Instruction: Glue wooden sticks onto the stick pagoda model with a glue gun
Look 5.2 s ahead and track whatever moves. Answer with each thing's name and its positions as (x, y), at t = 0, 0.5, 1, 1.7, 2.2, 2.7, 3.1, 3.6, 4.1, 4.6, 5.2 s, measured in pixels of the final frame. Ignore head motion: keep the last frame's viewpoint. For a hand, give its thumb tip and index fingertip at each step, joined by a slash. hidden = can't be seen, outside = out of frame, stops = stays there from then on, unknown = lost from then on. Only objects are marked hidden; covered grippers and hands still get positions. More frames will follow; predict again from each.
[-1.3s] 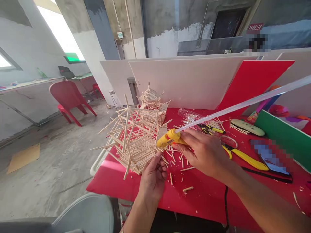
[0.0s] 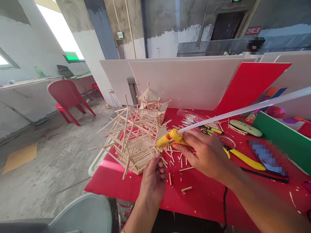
yellow hot glue gun: (172, 137) (171, 137) (187, 141) (219, 152) (211, 150) (207, 149) (189, 157) (198, 162) (220, 167) (204, 166) (204, 166)
short wooden stick: (187, 189) (187, 189) (187, 189) (187, 189) (187, 189) (185, 176) (181, 170) (171, 168) (158, 173) (170, 172) (173, 169)
left hand: (160, 154)/(157, 159) (161, 155)/(157, 161) (169, 180)/(166, 185) (159, 178)/(158, 182) (185, 180)/(186, 185) (187, 175)/(185, 177) (187, 173)/(181, 172) (175, 174)/(170, 178) (161, 176)/(156, 185) (174, 178)/(168, 189) (173, 174)/(172, 186)
right hand: (177, 144)/(177, 139) (178, 144)/(177, 138) (193, 150)/(190, 143) (223, 161)/(233, 171) (213, 156)/(214, 162) (208, 158)/(207, 157) (187, 173)/(189, 162) (201, 170)/(202, 166) (220, 182)/(219, 174) (178, 173)/(176, 171) (172, 164)/(172, 171)

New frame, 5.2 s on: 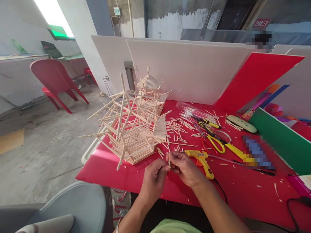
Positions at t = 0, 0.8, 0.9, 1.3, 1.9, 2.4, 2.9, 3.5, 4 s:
short wooden stick: (169, 161) (171, 153) (170, 151) (167, 157) (167, 162) (165, 159) (164, 159) (165, 159) (173, 150)
left hand: (170, 166)/(167, 177) (173, 157)/(172, 163) (170, 155)/(168, 161) (168, 156)/(166, 160) (167, 158)/(167, 164) (164, 156)/(165, 164) (162, 155)/(162, 163) (166, 156)/(163, 168) (167, 156)/(170, 154)
right hand: (169, 156)/(169, 163) (172, 151)/(169, 155) (171, 152)/(167, 155) (167, 163)/(167, 171) (170, 166)/(171, 174) (169, 165)/(170, 174) (168, 165)/(169, 175) (168, 164)/(169, 173) (177, 153)/(175, 163)

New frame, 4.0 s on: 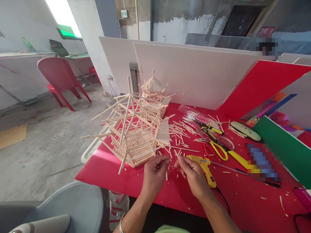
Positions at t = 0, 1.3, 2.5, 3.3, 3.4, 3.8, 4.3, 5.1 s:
short wooden stick: (176, 155) (172, 162) (172, 163) (171, 165) (170, 166) (166, 167) (164, 164) (161, 151)
left hand: (170, 161)/(172, 159) (176, 166)/(175, 168) (174, 168)/(173, 169) (172, 169)/(170, 171) (174, 170)/(171, 172) (171, 173)/(169, 172) (165, 165)/(163, 164) (156, 153)/(157, 152)
right hand: (180, 158)/(177, 169) (176, 165)/(176, 181) (174, 164)/(173, 174) (173, 167)/(170, 173) (173, 169)/(170, 174) (179, 159)/(174, 157) (170, 172)/(168, 177) (164, 158)/(162, 162)

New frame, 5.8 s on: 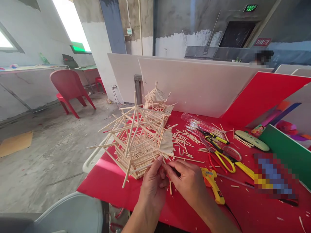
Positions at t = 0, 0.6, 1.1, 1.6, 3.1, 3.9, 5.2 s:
yellow hot glue gun: (210, 177) (210, 177) (210, 177) (207, 174) (187, 145) (189, 144) (190, 143)
short wooden stick: (163, 159) (166, 173) (171, 180) (164, 163) (156, 163) (162, 157) (163, 158)
left hand: (163, 157)/(159, 162) (163, 176)/(165, 180) (171, 173)/(165, 172) (168, 168)/(164, 168) (167, 161)/(164, 167) (164, 163)/(167, 165) (165, 160)/(164, 164)
right hand: (167, 165)/(166, 167) (177, 174)/(173, 173) (179, 183)/(178, 181) (210, 182)/(212, 182) (185, 153)/(195, 145) (187, 153)/(197, 146) (191, 152)/(197, 142)

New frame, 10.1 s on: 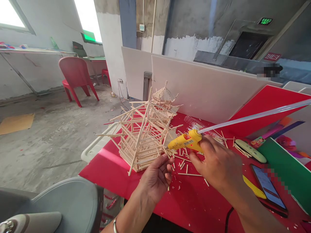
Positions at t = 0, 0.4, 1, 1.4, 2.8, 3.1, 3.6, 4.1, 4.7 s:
yellow hot glue gun: (190, 140) (189, 140) (188, 141) (188, 140) (190, 142) (189, 142) (191, 144) (193, 146) (195, 147)
right hand: (196, 148)/(197, 141) (196, 147)/(197, 142) (195, 146)/(196, 141) (194, 146)/(195, 141) (200, 150)/(198, 146) (199, 149)/(197, 146) (201, 151)/(198, 146) (202, 152)/(200, 147) (203, 153)/(202, 146)

